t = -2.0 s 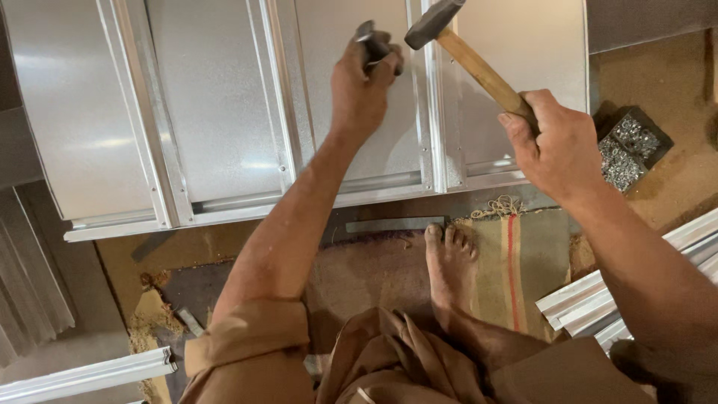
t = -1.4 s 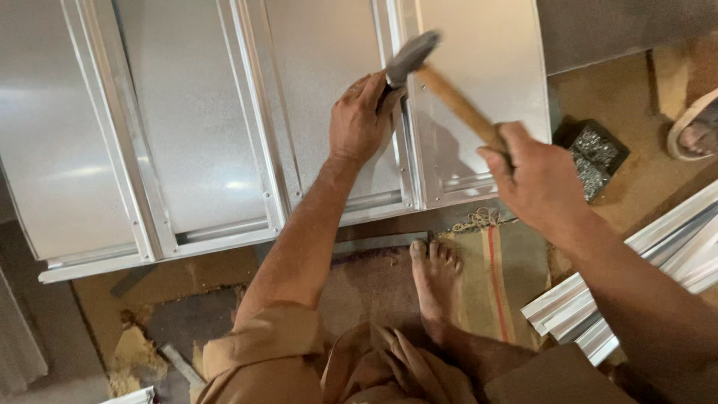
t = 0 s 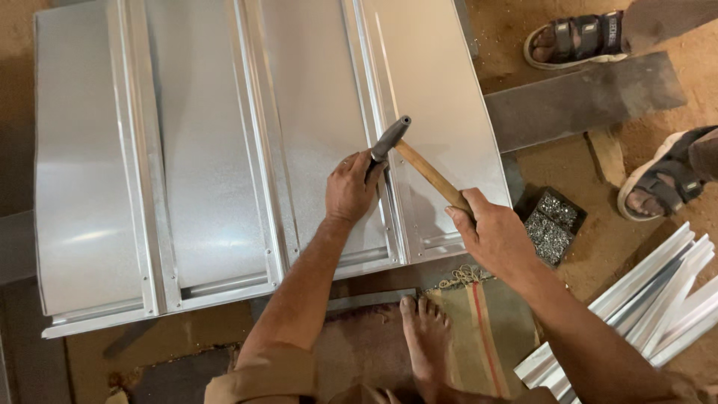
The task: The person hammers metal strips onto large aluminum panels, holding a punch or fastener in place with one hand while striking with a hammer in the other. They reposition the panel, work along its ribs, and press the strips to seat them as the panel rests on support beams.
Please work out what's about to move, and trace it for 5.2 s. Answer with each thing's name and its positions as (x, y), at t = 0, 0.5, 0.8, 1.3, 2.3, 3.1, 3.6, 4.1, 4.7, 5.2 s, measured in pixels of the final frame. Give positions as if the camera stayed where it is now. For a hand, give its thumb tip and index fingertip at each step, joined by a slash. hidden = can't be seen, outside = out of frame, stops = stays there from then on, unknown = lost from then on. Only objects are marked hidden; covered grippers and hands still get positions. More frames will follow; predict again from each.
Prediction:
wooden-handled hammer: (426, 172) (426, 169) (428, 174) (431, 172) (428, 172) (497, 135) (435, 154) (444, 136) (392, 321) (408, 343)
steel punch: (374, 164) (373, 162) (372, 164) (373, 165) (368, 161) (378, 157) (366, 144) (373, 149) (309, 185) (252, 276)
left hand: (381, 165)/(373, 154) (382, 164)/(374, 156) (381, 165)/(373, 155) (381, 163)/(373, 154) (376, 157)/(368, 155) (380, 160)/(374, 151) (377, 152)/(370, 147) (379, 153)/(373, 144) (326, 194)/(323, 176) (251, 304)/(245, 262)
right hand: (452, 212)/(464, 205) (446, 205)/(460, 197) (453, 214)/(466, 209) (452, 210)/(465, 205) (454, 212)/(458, 211) (488, 201)/(503, 192) (475, 198)/(487, 191) (483, 191)/(492, 201) (425, 333)/(440, 332) (451, 290)/(443, 288)

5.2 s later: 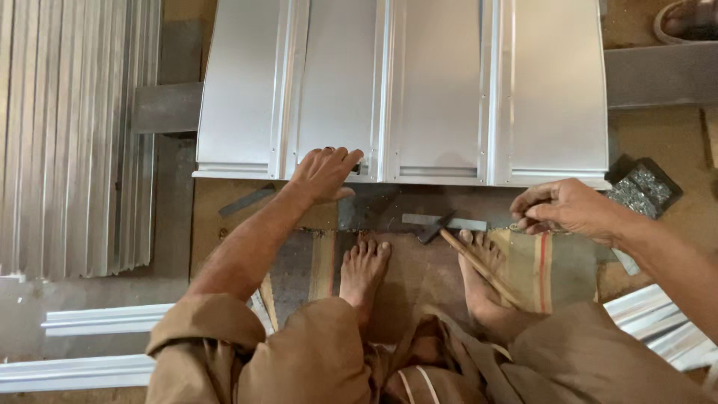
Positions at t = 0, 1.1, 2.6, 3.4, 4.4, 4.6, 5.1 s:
wooden-handled hammer: (471, 260) (471, 260) (513, 24) (445, 75) (478, 13) outside (462, 263)
steel punch: (358, 167) (397, 47) (401, 81) (412, 90) (389, 74) (379, 69) (376, 192)
large ribbed aluminum panel: (389, 62) (361, 65) (399, 47) stops
left hand: (351, 191)/(356, 154) (362, 70)/(359, 48) (409, 87)/(407, 80) (417, 91)/(410, 78) (397, 77)/(398, 74) (382, 66)/(388, 70) (385, 200)/(371, 179)
right hand: (529, 212)/(519, 213) (422, 92)/(426, 95) (522, 82)/(532, 93) (473, 119)/(492, 128) (501, 90)/(507, 106) (520, 71)/(512, 94) (493, 278)/(497, 290)

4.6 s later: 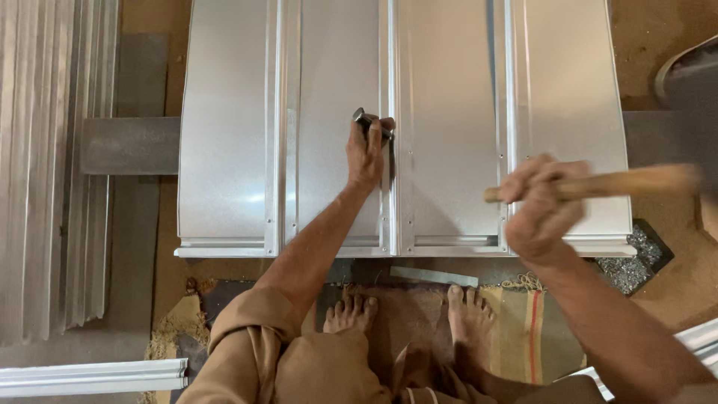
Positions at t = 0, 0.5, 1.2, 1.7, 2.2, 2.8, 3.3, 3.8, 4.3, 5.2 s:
wooden-handled hammer: (628, 183) (453, 334) (453, 285) (453, 285) (458, 299) (410, 170) (538, 133) (482, 105) (448, 252) (443, 316)
steel punch: (370, 123) (365, 256) (335, 192) (343, 190) (352, 257) (338, 198) (378, 136) (381, 129) (348, 135) (303, 214)
large ribbed aluminum panel: (393, 99) (391, 110) (382, 125) (382, 128) (387, 130) (381, 123) (381, 123) (381, 123) (381, 123) (348, 176)
left hand: (374, 122)/(379, 124) (373, 264)/(359, 241) (313, 185)/(316, 179) (317, 195)/(311, 187) (337, 247)/(343, 247) (352, 188)/(351, 204) (386, 144)/(380, 135) (389, 139)/(379, 135) (360, 141)/(354, 140) (290, 239)/(302, 211)
right hand: (530, 178)/(519, 193) (481, 336)/(484, 346) (451, 253)/(445, 253) (423, 174)/(422, 158) (486, 306)/(485, 295) (437, 189)/(449, 185) (501, 161)/(510, 172) (497, 156)/(507, 164) (468, 283)/(488, 297) (393, 290)/(398, 295)

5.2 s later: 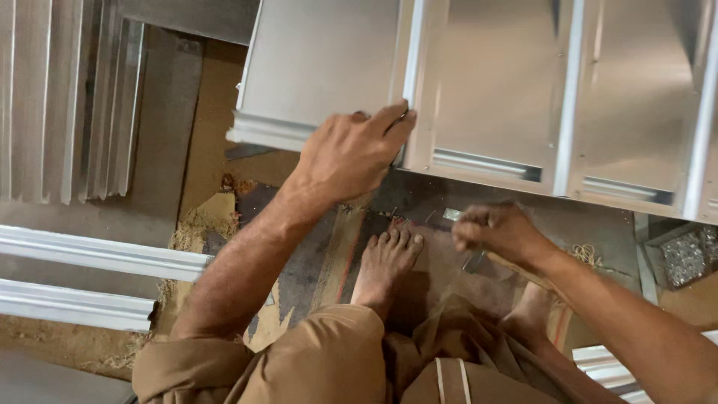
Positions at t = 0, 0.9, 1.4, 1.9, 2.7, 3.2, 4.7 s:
wooden-handled hammer: (510, 266) (516, 265) (486, 126) (574, 21) (474, 112) (513, 260) (521, 267)
steel punch: (402, 118) (391, 144) (356, 77) (417, 54) (382, 30) (366, 164) (373, 176)
large ribbed aluminum panel: (573, 50) (539, 49) (547, 38) (547, 38) (547, 38) (556, 21) (539, 20)
left hand: (377, 145)/(404, 113) (370, 160)/(397, 140) (383, 60)/(381, 77) (426, 62)/(420, 53) (388, 30)/(392, 25) (367, 168)/(362, 156) (359, 171)/(361, 168)
right hand: (460, 229)/(460, 235) (519, 283)/(533, 276) (500, 159)/(510, 152) (567, 74)/(581, 78) (486, 147)/(503, 148) (540, 263)/(524, 251) (532, 281)/(544, 272)

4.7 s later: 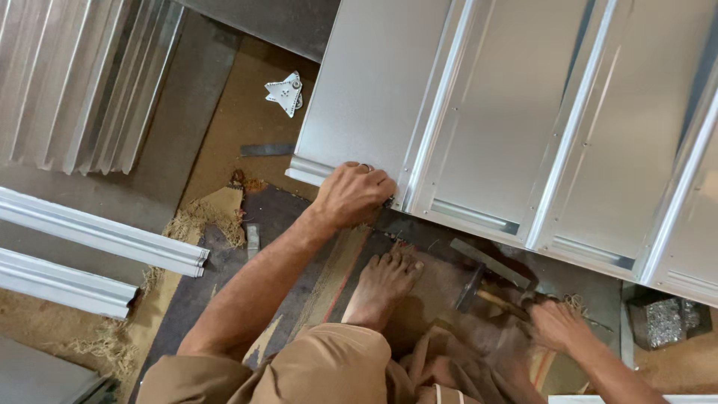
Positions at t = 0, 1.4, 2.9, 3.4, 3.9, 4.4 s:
wooden-handled hammer: (510, 307) (492, 103) (474, 335) stops
steel punch: (388, 200) (414, 63) (520, 210) (502, 247) (710, 261) (650, 275)
large ribbed aluminum panel: (581, 90) (596, 60) (717, 149) (575, 119) outside outside
left hand: (375, 193)/(378, 190) (420, 67)/(421, 55) (512, 247)/(505, 214) (487, 244)/(518, 242) (678, 276)/(708, 262) (626, 277)/(650, 270)
right hand: (520, 323)/(532, 316) (502, 146)/(510, 163) (534, 319)/(527, 314) (532, 333)/(521, 327) (661, 196)/(678, 188) (715, 210)/outside

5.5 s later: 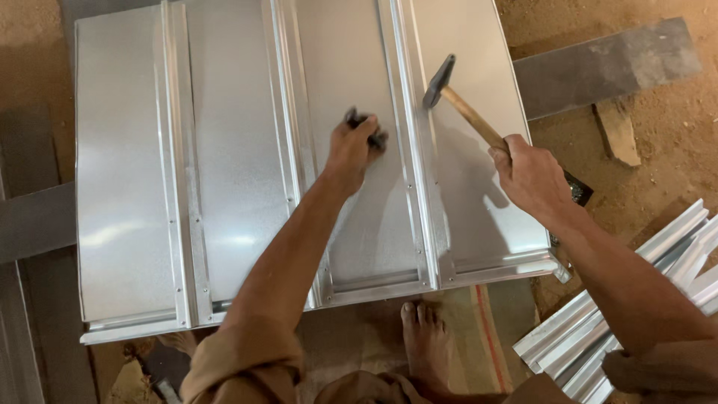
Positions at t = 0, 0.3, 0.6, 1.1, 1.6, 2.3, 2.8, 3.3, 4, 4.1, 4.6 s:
wooden-handled hammer: (471, 116) (472, 118) (577, 47) (622, 95) (422, 329) (444, 353) (444, 353) (421, 333) (422, 160) (418, 153) (505, 94)
steel punch: (366, 128) (405, 80) (432, 99) (385, 89) (395, 219) (365, 270) (330, 138) (368, 284) (375, 302) (371, 262) (403, 103)
large ribbed aluminum panel: (289, 135) (289, 135) (289, 135) (289, 135) (289, 135) (275, 126) (400, 76) (300, 143) (294, 144) stops
left hand: (374, 117)/(373, 124) (414, 83)/(414, 72) (437, 109)/(432, 96) (388, 84)/(389, 82) (414, 240)/(398, 222) (333, 285)/(381, 240) (300, 203)/(356, 142) (361, 287)/(378, 275) (375, 300)/(374, 288) (385, 268)/(371, 269) (409, 114)/(401, 107)
right hand: (495, 151)/(507, 153) (502, 156)/(514, 161) (566, 134)/(569, 138) (568, 135)/(551, 142) (462, 352)/(475, 352) (460, 186)/(455, 189) (405, 86)/(414, 93) (442, 350)/(454, 337) (457, 173)/(467, 173) (458, 171)/(467, 172) (563, 133)/(546, 138)

